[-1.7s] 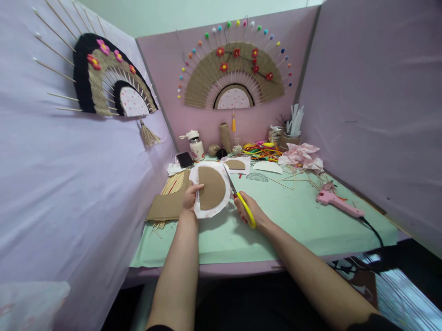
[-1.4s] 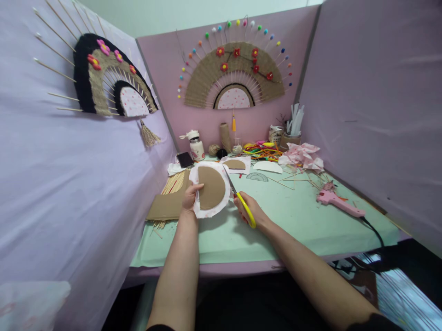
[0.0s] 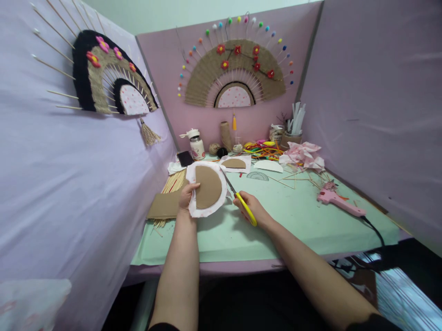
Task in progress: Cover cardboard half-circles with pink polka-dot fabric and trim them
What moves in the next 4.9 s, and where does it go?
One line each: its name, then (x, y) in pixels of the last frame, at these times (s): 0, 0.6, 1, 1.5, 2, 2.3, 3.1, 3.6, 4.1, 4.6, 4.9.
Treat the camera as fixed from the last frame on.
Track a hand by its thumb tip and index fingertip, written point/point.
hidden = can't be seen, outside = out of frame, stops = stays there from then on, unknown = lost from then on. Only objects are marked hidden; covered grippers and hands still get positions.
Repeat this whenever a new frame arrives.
cardboard half-circle with pink polka-dot fabric: (208, 187) (209, 189) (210, 190) (210, 190) (210, 189) (212, 189) (213, 191) stops
scissors with yellow and red handles: (240, 197) (240, 196) (240, 196) (240, 197) (241, 197) (244, 195) (247, 192) stops
left hand: (199, 185)/(205, 175) (201, 186)/(209, 177) (202, 187)/(209, 180) (202, 187)/(208, 181) (203, 187)/(209, 179) (203, 187)/(209, 177) (207, 188)/(213, 179) (207, 191)/(212, 178) stops
right hand: (232, 200)/(239, 203) (232, 200)/(240, 204) (232, 200)/(241, 204) (233, 201)/(240, 204) (233, 200)/(241, 203) (236, 197)/(244, 201) (239, 195)/(247, 198) (240, 197)/(249, 200) stops

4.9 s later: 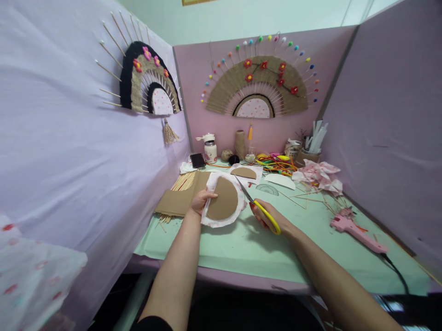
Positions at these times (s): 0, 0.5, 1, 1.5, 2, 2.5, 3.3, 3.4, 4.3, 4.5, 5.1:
scissors with yellow and red handles: (258, 205) (259, 205) (261, 205) (263, 206) (265, 206) stops
right hand: (251, 205)/(257, 212) (251, 206)/(259, 212) (253, 209)/(261, 212) (256, 210)/(264, 212) (259, 210)/(268, 212) stops

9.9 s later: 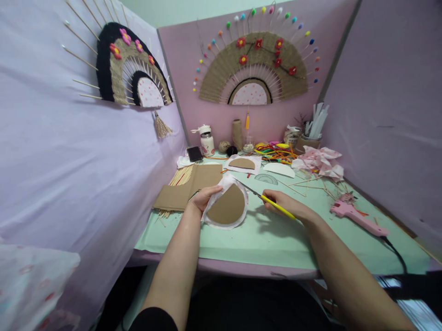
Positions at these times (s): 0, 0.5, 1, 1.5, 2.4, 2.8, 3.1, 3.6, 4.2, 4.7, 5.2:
cardboard half-circle with pink polka-dot fabric: (228, 203) (228, 203) (227, 204) (228, 205) (238, 179) (219, 170) (213, 173) (212, 172) stops
scissors with yellow and red handles: (267, 199) (267, 199) (268, 200) (268, 199) (273, 186) (250, 191) (243, 193) (245, 195) (243, 199) (241, 203) (245, 202)
left hand: (224, 188)/(230, 188) (224, 188)/(230, 189) (224, 190)/(230, 188) (223, 190)/(229, 188) (225, 192)/(228, 180) (209, 174)/(213, 167) (209, 175)/(210, 167) (201, 172)/(210, 167) (207, 176)/(211, 168) (205, 178)/(208, 167) (205, 178)/(207, 166)
right hand: (261, 205)/(269, 204) (261, 205)/(270, 204) (262, 206)/(271, 204) (263, 206)/(273, 204) (263, 187)/(271, 193) (245, 185)/(248, 199) (238, 187)/(241, 202) (241, 188)/(244, 204) (242, 189)/(241, 209) (242, 191)/(238, 212) (245, 194)/(241, 212)

